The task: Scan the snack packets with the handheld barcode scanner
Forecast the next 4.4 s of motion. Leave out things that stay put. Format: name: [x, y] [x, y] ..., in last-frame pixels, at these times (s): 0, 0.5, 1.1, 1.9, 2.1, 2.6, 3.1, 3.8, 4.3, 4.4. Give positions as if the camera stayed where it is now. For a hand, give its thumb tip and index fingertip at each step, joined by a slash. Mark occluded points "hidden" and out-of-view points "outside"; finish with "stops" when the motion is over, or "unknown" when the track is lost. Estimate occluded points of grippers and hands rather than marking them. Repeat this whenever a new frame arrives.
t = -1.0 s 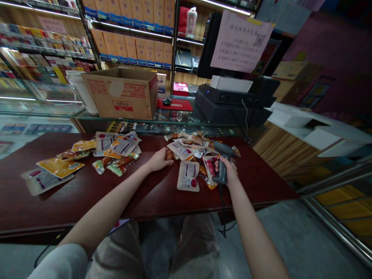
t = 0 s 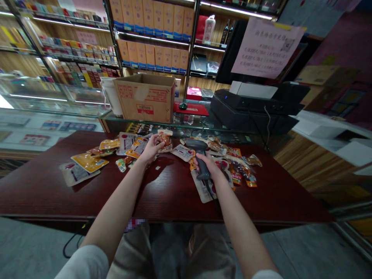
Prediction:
handheld barcode scanner: [201, 157] [200, 161] [201, 160] [205, 157] [207, 157] [209, 156] [206, 157] stops
grey pouch with purple label: [183, 153] [183, 153] [183, 153] [183, 153] [183, 153] [182, 153] [176, 160] [172, 145] [156, 141] [148, 139]
left hand: [167, 142]/[162, 136] [168, 142]/[162, 135] [165, 142]/[161, 135] [154, 145]/[151, 138] [154, 144]/[147, 135] [178, 157]/[177, 154] [177, 162]/[169, 153] [174, 150]/[167, 142] [159, 144]/[151, 137] [151, 141]/[138, 133]
right hand: [196, 153]/[195, 156] [194, 161]/[196, 163] [195, 160]/[197, 162] [200, 157]/[201, 158] [202, 156]/[203, 159] [204, 154]/[206, 157] [201, 156]/[202, 157] stops

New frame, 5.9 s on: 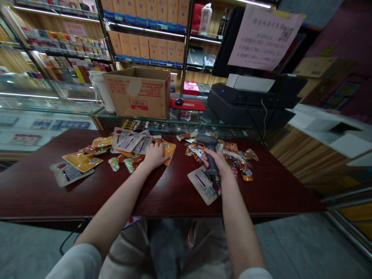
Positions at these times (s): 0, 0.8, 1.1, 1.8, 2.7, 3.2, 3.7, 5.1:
handheld barcode scanner: [210, 151] [201, 154] [202, 154] [209, 151] [216, 149] [215, 150] [199, 155] [213, 152]
flat orange snack packet: [167, 152] [173, 143] [173, 144] [144, 139] [133, 146] stops
small brown snack packet: [184, 136] [184, 136] [184, 136] [184, 136] [188, 133] [179, 137] [161, 139] hidden
left hand: [169, 155]/[163, 147] [175, 153]/[174, 142] [175, 153]/[174, 142] [163, 150]/[162, 143] [184, 133]/[184, 132] [179, 143]/[177, 134] [161, 140]/[160, 140] [158, 151]/[157, 148]
right hand: [204, 149]/[204, 150] [196, 155]/[195, 155] [197, 155]/[197, 156] [204, 150]/[202, 150] [210, 146]/[209, 147] [208, 147]/[208, 148] [194, 156]/[193, 156] [208, 147]/[206, 147]

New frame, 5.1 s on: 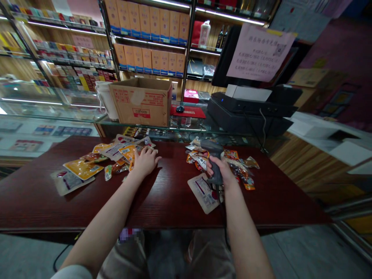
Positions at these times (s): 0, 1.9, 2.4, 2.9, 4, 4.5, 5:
handheld barcode scanner: [214, 160] hidden [199, 155] [199, 158] [208, 154] stops
small brown snack packet: hidden [179, 146] [166, 141] [170, 146] [153, 140] hidden hidden
left hand: [160, 158]/[158, 155] [181, 154]/[176, 147] [166, 150]/[165, 141] [169, 155]/[168, 146] [150, 147]/[154, 143] [149, 146]/[144, 142] [169, 163]/[163, 155]

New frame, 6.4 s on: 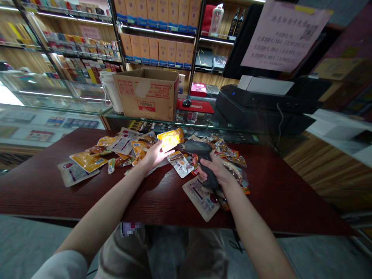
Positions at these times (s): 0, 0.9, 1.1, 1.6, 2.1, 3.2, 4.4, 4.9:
handheld barcode scanner: [204, 159] [212, 155] [216, 156] [222, 155] [216, 157] [213, 156] [230, 154] [228, 156]
orange and silver snack packet: [171, 139] [130, 138] [135, 139] [135, 139] [135, 139] [135, 139] hidden hidden
orange and silver snack packet: [181, 164] [181, 164] [181, 164] [179, 159] [166, 139] [171, 138] [140, 140] [140, 140]
left hand: [162, 140]/[169, 137] [151, 142]/[143, 140] [167, 149]/[164, 141] [175, 164]/[174, 155] [162, 139]/[170, 140] [171, 148]/[166, 130] [179, 153]/[182, 143] [186, 153]/[186, 153]
right hand: [200, 161]/[197, 159] [208, 154]/[206, 156] [211, 153]/[209, 154] [216, 152]/[214, 151] [210, 155]/[209, 155] [208, 155]/[207, 156] [225, 148]/[223, 149] [223, 148]/[220, 148]

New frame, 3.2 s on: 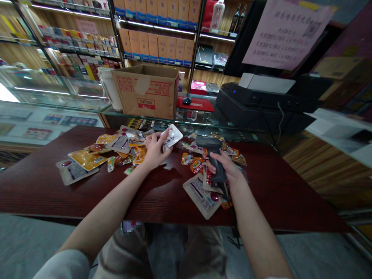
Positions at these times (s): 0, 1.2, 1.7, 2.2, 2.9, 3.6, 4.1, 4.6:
handheld barcode scanner: [214, 155] [231, 153] [229, 155] [230, 156] [216, 156] [217, 154] [220, 156] [228, 152]
orange and silver snack packet: [171, 136] [141, 139] stops
long clear snack packet: hidden [193, 148] [197, 150] [189, 138] [177, 136] [181, 138] [165, 129] [160, 141]
left hand: [171, 146]/[166, 128] [179, 151]/[182, 141] [186, 152]/[186, 151] [178, 141]/[179, 146] [174, 151]/[174, 142] [177, 152]/[177, 144] [151, 139]/[155, 127] [163, 146]/[156, 133]
right hand: [209, 154]/[208, 154] [226, 147]/[224, 148] [224, 146]/[221, 147] [225, 146]/[221, 147] [211, 152]/[208, 151] [212, 150]/[209, 149] [215, 149]/[213, 149] [224, 146]/[223, 146]

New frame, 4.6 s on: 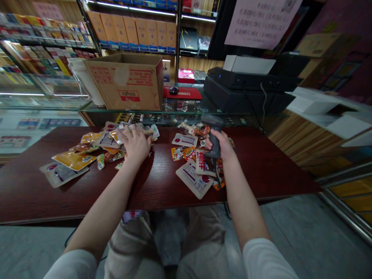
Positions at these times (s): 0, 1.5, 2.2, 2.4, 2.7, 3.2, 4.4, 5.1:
handheld barcode scanner: [214, 136] [201, 140] [203, 141] [202, 141] [201, 141] [203, 139] [220, 140] [217, 138]
grey pouch with purple label: [185, 140] [163, 121] [174, 128] [173, 127] [171, 129] [164, 128] [148, 127] [148, 127]
small red-orange snack packet: [177, 153] [177, 153] [177, 153] [177, 153] [177, 153] [177, 153] [178, 149] [170, 125]
left hand: [152, 137]/[143, 125] [155, 126]/[164, 124] [167, 135]/[168, 125] [167, 135]/[166, 123] [167, 135]/[165, 121] [164, 134]/[165, 124] [178, 154]/[178, 147] [169, 137]/[166, 133]
right hand: [211, 130]/[210, 130] [197, 138]/[193, 139] [198, 139]/[195, 141] [198, 140]/[194, 139] [197, 140]/[193, 142] [198, 140]/[195, 139] [212, 132]/[212, 134] [211, 132]/[211, 135]

